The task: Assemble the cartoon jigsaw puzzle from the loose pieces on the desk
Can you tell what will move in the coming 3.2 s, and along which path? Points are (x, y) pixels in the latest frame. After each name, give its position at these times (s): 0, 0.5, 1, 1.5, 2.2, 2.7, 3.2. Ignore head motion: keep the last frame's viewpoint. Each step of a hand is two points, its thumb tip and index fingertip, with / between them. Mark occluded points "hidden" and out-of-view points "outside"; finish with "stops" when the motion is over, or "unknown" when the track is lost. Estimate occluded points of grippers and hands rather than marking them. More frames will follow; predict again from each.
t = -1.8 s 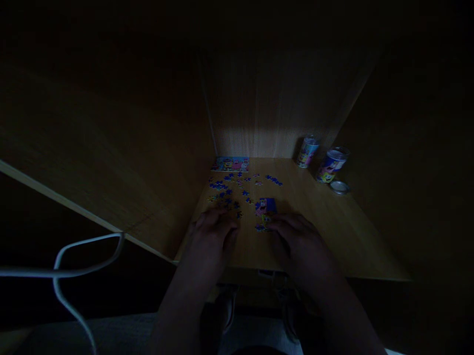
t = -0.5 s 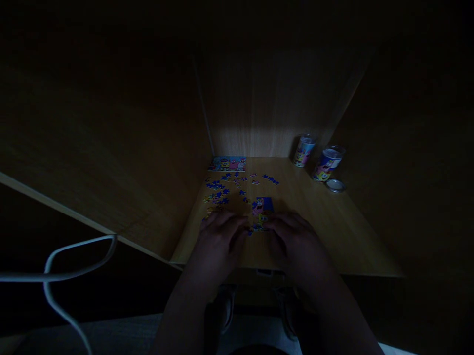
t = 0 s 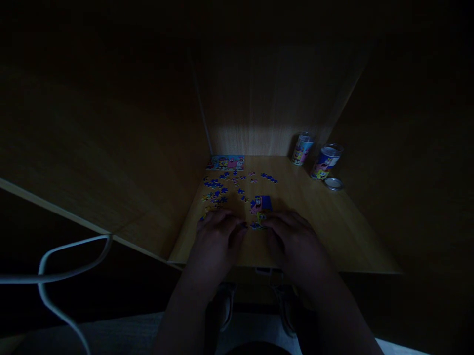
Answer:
left hand: (242, 230)/(245, 226) (242, 228)/(246, 224) (244, 228)/(247, 225) (245, 228)/(247, 225) (227, 224)/(241, 220) (241, 230)/(255, 228) (246, 231)/(250, 221)

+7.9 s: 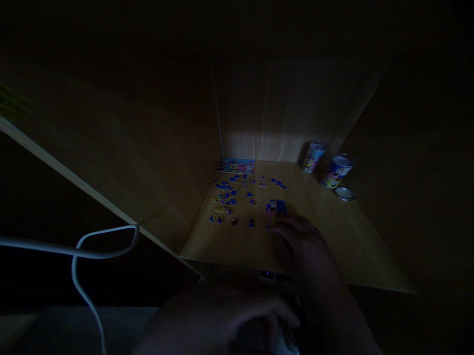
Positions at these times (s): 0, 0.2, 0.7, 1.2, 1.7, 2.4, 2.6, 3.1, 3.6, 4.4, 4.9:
blue jigsaw piece: (252, 223) (252, 223) (252, 223) (252, 223) (251, 224) (253, 226) (259, 229) stops
dark multicolored jigsaw piece: (235, 221) (235, 221) (238, 223) (241, 225) hidden hidden hidden (250, 220) (250, 221) stops

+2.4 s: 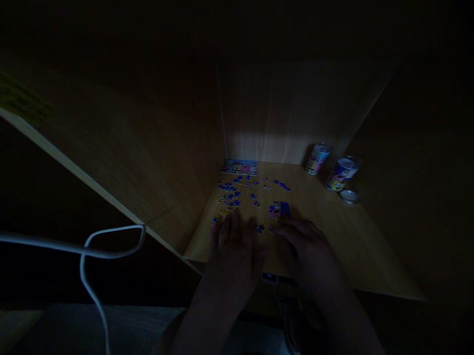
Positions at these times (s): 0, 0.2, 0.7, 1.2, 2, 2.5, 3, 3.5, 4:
left hand: (260, 250)/(253, 221) (263, 251)/(256, 221) (262, 245)/(253, 214) (264, 250)/(253, 218) (260, 254)/(249, 220) (270, 277)/(265, 234) (269, 249)/(252, 216) (250, 230)/(230, 208) (242, 218)/(224, 201)
right hand: (284, 240)/(273, 234) (284, 241)/(272, 233) (285, 241)/(273, 233) (285, 241)/(272, 233) (284, 240)/(272, 233) (283, 240)/(272, 233) (284, 240)/(272, 232) (284, 240)/(272, 229) (262, 232)/(257, 218)

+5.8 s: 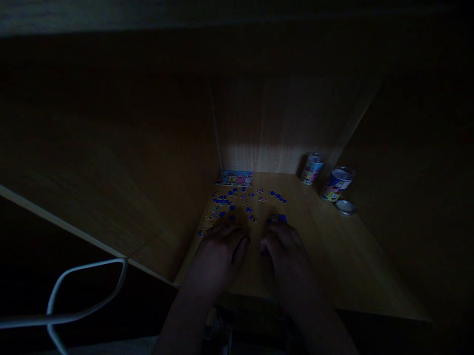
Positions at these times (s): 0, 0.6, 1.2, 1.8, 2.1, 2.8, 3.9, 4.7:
pink jigsaw piece: (262, 199) (262, 199) hidden hidden hidden (256, 233) (258, 238) (256, 242)
left hand: (244, 240)/(250, 238) (246, 241)/(253, 237) (260, 251)/(266, 231) (253, 244)/(260, 240) (244, 235)/(246, 224) (249, 240)/(256, 233) (253, 239)/(255, 239) (241, 238)/(254, 232)
right hand: (267, 251)/(259, 249) (266, 254)/(252, 236) (268, 221)/(261, 206) (261, 222)/(255, 204) (266, 237)/(247, 222) (293, 250)/(279, 236) (293, 257)/(275, 244) (292, 258)/(275, 244)

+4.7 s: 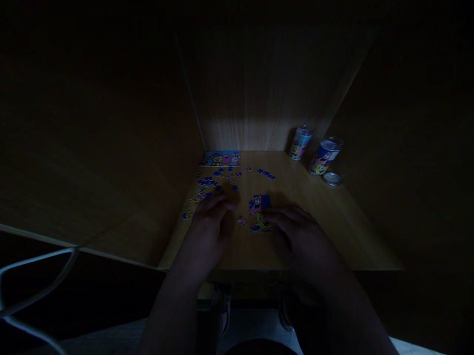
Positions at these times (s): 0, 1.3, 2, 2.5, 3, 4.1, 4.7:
pink jigsaw piece: (241, 220) (243, 215) (242, 218) (245, 226) (248, 226) stops
left hand: (225, 217)/(239, 210) (239, 218)/(247, 218) (236, 217)/(242, 221) (244, 224)/(249, 227) (246, 224)/(251, 228) (247, 230)/(251, 232) (248, 233)/(250, 236)

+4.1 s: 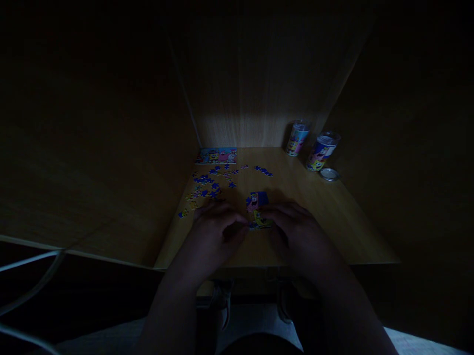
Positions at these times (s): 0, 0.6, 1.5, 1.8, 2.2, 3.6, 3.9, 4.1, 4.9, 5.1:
dark multicolored jigsaw piece: hidden hidden (213, 217) (214, 217) hidden (236, 224) (237, 225) (237, 225) (243, 224) (244, 223)
left hand: (244, 227)/(248, 229) (245, 231)/(246, 233) (183, 245)/(194, 236) (207, 232)/(221, 224) (199, 237)/(222, 222) (232, 228)/(235, 227) (231, 226)/(239, 227) (233, 227)/(237, 227) (241, 227)/(242, 228) (241, 227)/(243, 226)

